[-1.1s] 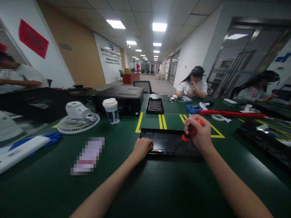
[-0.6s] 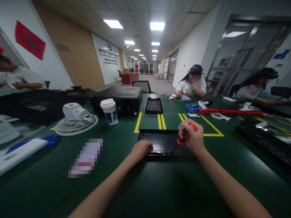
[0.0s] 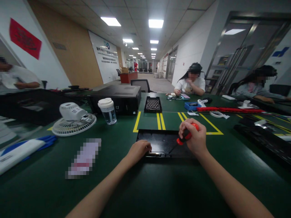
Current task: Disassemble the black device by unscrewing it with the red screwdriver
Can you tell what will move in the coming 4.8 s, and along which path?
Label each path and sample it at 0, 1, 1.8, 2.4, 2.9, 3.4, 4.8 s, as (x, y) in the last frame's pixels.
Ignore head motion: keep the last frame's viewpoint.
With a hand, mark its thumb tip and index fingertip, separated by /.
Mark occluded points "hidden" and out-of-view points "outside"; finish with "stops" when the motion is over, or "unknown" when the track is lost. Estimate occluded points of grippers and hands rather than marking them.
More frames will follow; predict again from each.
red and black screwdriver: (185, 137) (195, 136) (192, 143) (195, 156) (189, 139) (173, 133) (168, 135)
left hand: (150, 149)/(151, 150) (158, 150)/(159, 148) (160, 153)/(161, 151) (162, 157)/(163, 153) (149, 148)/(151, 147) (138, 142)/(136, 139) (138, 142)/(136, 142)
right hand: (185, 123)/(186, 129) (214, 122)/(210, 128) (218, 132)/(212, 139) (226, 156)/(220, 156) (205, 131)/(202, 132) (176, 121)/(176, 125) (168, 123)/(169, 127)

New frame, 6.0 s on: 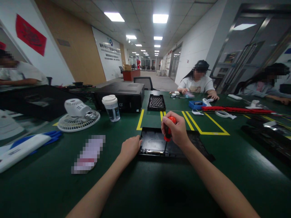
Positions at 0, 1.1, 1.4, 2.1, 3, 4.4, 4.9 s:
right hand: (163, 118)/(166, 124) (170, 119)/(166, 123) (170, 118)/(169, 122) (169, 116)/(172, 122) (171, 116)/(176, 122) (178, 115)/(171, 119) (180, 117)/(171, 121)

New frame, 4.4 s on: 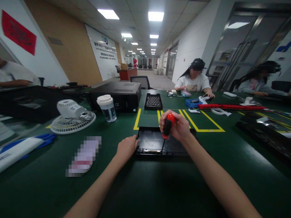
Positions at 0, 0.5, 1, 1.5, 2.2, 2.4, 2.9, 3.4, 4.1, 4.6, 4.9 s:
right hand: (173, 113)/(166, 118) (175, 116)/(167, 120) (174, 116)/(167, 117) (173, 118)/(172, 117) (171, 119)/(173, 117) (170, 119)/(173, 117) (166, 121)/(172, 118) (163, 119)/(172, 119) (167, 118)/(177, 123) (167, 119)/(178, 122) (168, 119)/(170, 113)

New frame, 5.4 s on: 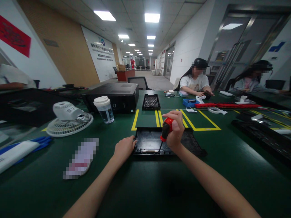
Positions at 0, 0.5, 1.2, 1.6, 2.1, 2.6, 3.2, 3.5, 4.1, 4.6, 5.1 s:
right hand: (175, 121)/(163, 118) (168, 119)/(163, 121) (170, 120)/(164, 125) (169, 119)/(163, 124) (165, 119)/(160, 122) (164, 118)/(160, 121) (163, 118)/(159, 121) (163, 117)/(159, 120) (161, 117)/(159, 121) (161, 118)/(160, 122) (164, 116)/(165, 120)

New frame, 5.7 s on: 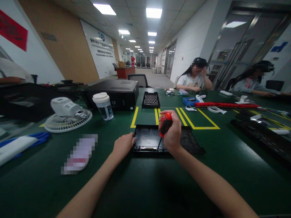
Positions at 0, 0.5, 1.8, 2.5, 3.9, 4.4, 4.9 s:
right hand: (174, 114)/(162, 115) (167, 111)/(155, 111) (167, 115)/(160, 118) (166, 115)/(161, 116) (162, 115)/(167, 115) stops

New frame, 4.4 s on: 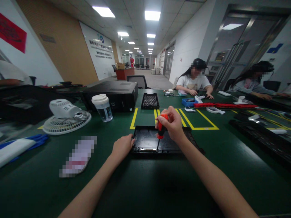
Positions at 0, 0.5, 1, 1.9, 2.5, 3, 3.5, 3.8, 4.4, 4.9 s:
right hand: (159, 117)/(166, 118) (159, 117)/(166, 119) (159, 116)/(167, 120) (163, 116)/(163, 117) (170, 112)/(162, 117) (168, 112)/(167, 114) (163, 112)/(157, 114) (163, 113)/(160, 119) stops

